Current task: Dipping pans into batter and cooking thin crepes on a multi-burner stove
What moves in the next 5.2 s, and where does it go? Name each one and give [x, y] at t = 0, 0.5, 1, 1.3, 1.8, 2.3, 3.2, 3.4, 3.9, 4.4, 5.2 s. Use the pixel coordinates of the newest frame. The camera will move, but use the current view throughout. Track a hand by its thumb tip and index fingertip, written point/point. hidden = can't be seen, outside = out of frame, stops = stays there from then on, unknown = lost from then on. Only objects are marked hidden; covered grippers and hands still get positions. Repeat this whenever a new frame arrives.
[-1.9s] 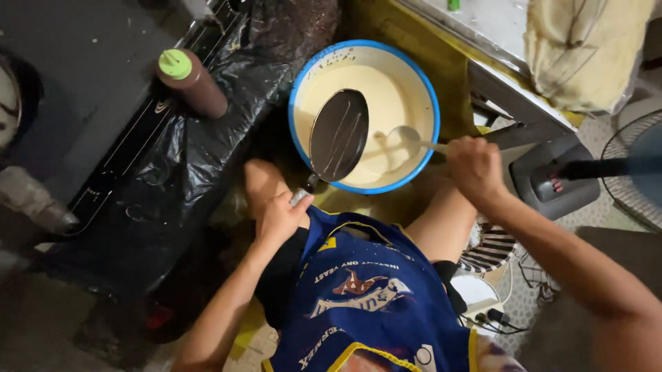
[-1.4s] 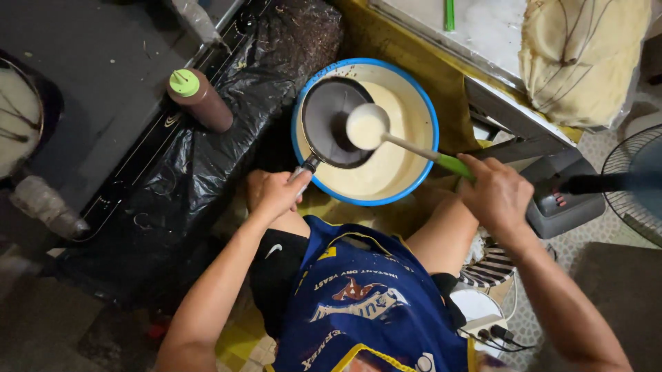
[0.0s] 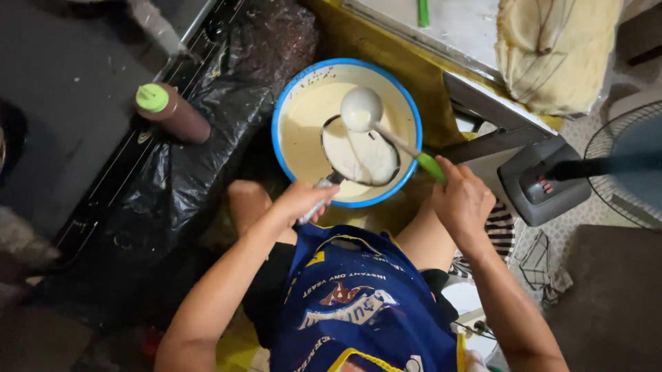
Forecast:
black crepe pan with wrapped handle: [360, 150] [378, 143] [371, 144] [340, 137] [349, 139] [338, 120] outside outside outside stops
black crepe pan with wrapped handle: [153, 23] [153, 23] [153, 23] [153, 23] [153, 23] [153, 23] outside [455, 46] [574, 43] [567, 43] [585, 25]
ladle with green handle: [393, 138] [422, 138] [416, 125] [407, 154] [388, 195] [350, 176] [403, 203] stops
left hand: [337, 188]/[327, 203] [339, 213]/[331, 223] [329, 205]/[324, 217] [301, 200]/[284, 199] [283, 191]/[281, 175] [298, 186]/[289, 190] [163, 5]/[178, 20] [152, 9]/[168, 18] [249, 126]/[305, 138] [319, 188]/[338, 193] [326, 203]/[341, 206]
right hand: [439, 185]/[439, 160] [463, 194]/[469, 167] [454, 180]/[461, 157] [444, 190]/[445, 173] [404, 208]/[402, 207] [333, 173]/[337, 166] [438, 100]/[409, 88] [498, 142]/[469, 133] [554, 131]/[579, 110] [563, 131]/[585, 101] [572, 119]/[597, 93]

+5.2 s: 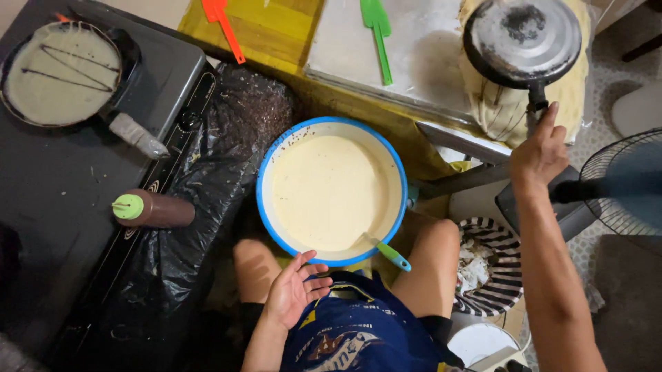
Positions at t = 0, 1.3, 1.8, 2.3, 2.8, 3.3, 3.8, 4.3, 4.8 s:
black crepe pan with wrapped handle: [522, 39] [221, 239] [320, 214] [180, 219] [113, 193] [306, 208] [343, 195] [211, 161] [241, 154]
chocolate squeeze bottle with green cap: [155, 210] [256, 208] [357, 225] [269, 170] [211, 186] [158, 201] stops
left hand: [296, 255]/[315, 252] [259, 312]/[264, 328] [328, 287]/[327, 304] [251, 304]/[254, 318] [219, 291]/[237, 284] outside outside outside [272, 320]/[267, 294]
right hand: [539, 128]/[555, 100] [257, 221]/[258, 176] [371, 235]/[377, 199] [275, 172]/[284, 138] [246, 246]/[246, 242] [300, 206]/[291, 196] [370, 201]/[352, 184] [317, 234]/[299, 227] [354, 211]/[335, 254]

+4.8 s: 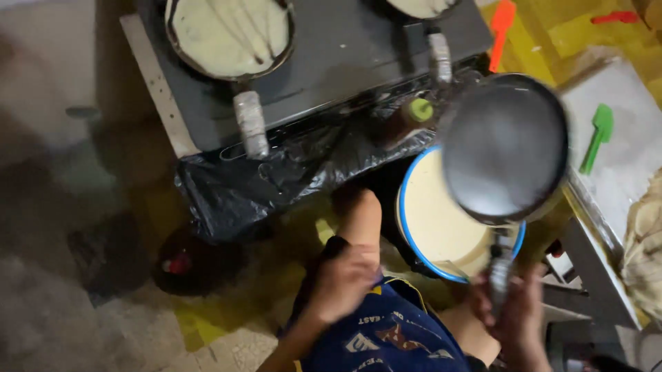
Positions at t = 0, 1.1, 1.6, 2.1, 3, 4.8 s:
black crepe pan with wrapped handle: [505, 148] [452, 193] [472, 187] [466, 177] [500, 226] [474, 205]
ladle with green handle: hidden [514, 259] [506, 224] [527, 200] [518, 239] hidden
left hand: [366, 276]/[367, 252] [392, 228]/[370, 223] [419, 213]/[401, 224] [410, 218]/[403, 236] [438, 259]/[416, 261] [384, 227]/[386, 224]
right hand: [546, 262]/[483, 276] [561, 294]/[558, 294] [538, 285]/[553, 263] [549, 263]/[567, 239] [527, 296]/[541, 283] [337, 199]/[333, 198]

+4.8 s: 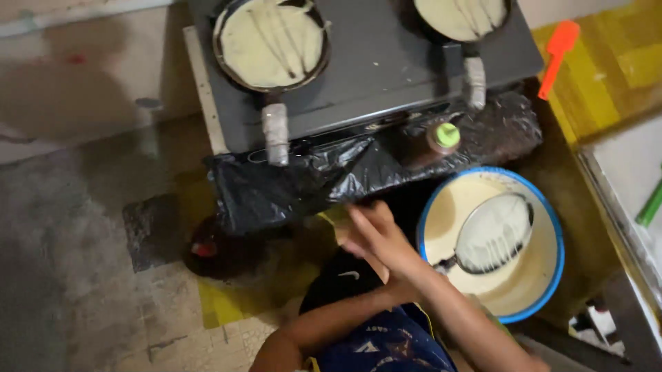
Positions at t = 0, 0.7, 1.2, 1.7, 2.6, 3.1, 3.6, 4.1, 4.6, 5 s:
black crepe pan with wrapped handle: [494, 234] [272, 29] hidden hidden [270, 73] stops
black crepe pan with wrapped handle: [271, 41] [465, 0] outside outside [357, 121] [331, 178] [492, 286] [467, 242] [320, 82] outside
chocolate squeeze bottle with green cap: [434, 145] [434, 145] [434, 145] [434, 145] [450, 162] [457, 171] [545, 321] [552, 326] [413, 156] [413, 160]
thin crepe with chocolate lines: [271, 41] [462, 0] outside outside outside stops
left hand: [398, 246]/[401, 243] [283, 105]/[288, 123] [242, 122]/[249, 137] [294, 195]/[312, 212] [358, 267]/[357, 253] [323, 276]/[317, 277] [433, 329]/[412, 332] [411, 308]/[404, 306] [335, 263]/[323, 246] [609, 284]/[611, 270]
right hand: [347, 217]/[345, 214] [529, 141]/[483, 133] outside outside [446, 217]/[438, 216] [449, 174]/[469, 157] [534, 334]/[535, 331] [537, 311]/[559, 315] [389, 178]/[426, 146] outside

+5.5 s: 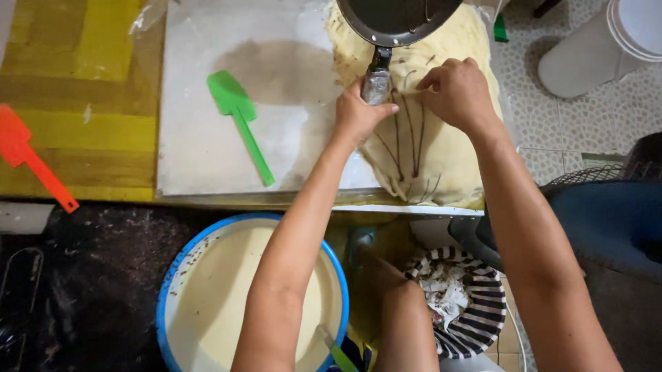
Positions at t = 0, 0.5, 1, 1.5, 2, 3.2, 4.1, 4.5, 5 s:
black crepe pan with wrapped handle: [398, 10] [416, 15] [392, 8] [148, 225] [201, 323] [178, 300] [237, 320] [229, 323] [230, 316]
ladle with green handle: [336, 351] [336, 351] [336, 351] [336, 351] [302, 302] outside [257, 325] [278, 324] [298, 299]
thin crepe with chocolate lines: [414, 139] [418, 139] [394, 131] stops
left hand: [394, 110]/[376, 89] [398, 133]/[389, 107] [376, 93]/[361, 70] [215, 356]/[204, 370] outside outside outside outside outside
right hand: [425, 92]/[425, 90] [446, 128]/[442, 116] [456, 92]/[455, 56] [343, 338]/[346, 303] [332, 289]/[327, 273] [278, 362]/[247, 358] [328, 342]/[318, 317] [357, 354]/[344, 335] [360, 333]/[358, 307]

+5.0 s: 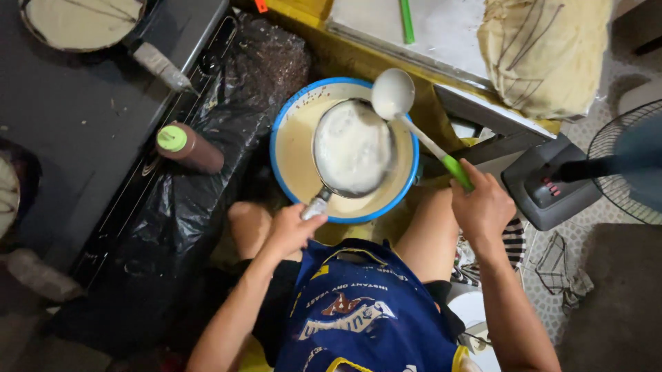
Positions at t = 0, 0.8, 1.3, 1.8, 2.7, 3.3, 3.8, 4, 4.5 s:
black crepe pan with wrapped handle: [83, 14] [83, 14] [83, 14] outside [553, 44] [283, 53] [10, 255] [128, 199] [380, 183]
black crepe pan with wrapped handle: [353, 148] [340, 148] [330, 138] outside [100, 4] [100, 4] [100, 4] [100, 4] hidden
ladle with green handle: [424, 138] [379, 201] [394, 218] [394, 218] [394, 218] [394, 218] [394, 218] hidden hidden
chocolate squeeze bottle with green cap: [190, 149] [190, 149] [190, 149] [190, 149] [190, 149] [190, 149] [179, 148] [267, 131] [417, 183]
left hand: [326, 218]/[315, 223] [291, 209]/[286, 197] [323, 208]/[325, 215] [168, 47]/[181, 63] [286, 175]/[316, 181] [371, 195]/[363, 178] [171, 308]/[179, 317] [214, 277]/[215, 283] [353, 246]/[348, 260]
right hand: [455, 186]/[464, 163] [399, 214]/[396, 211] [174, 43]/[172, 69] [299, 9]/[269, 4] [542, 139]/[564, 114] [363, 190]/[348, 179] [174, 179]/[185, 124] [243, 152]/[265, 107] [427, 205]/[427, 176]

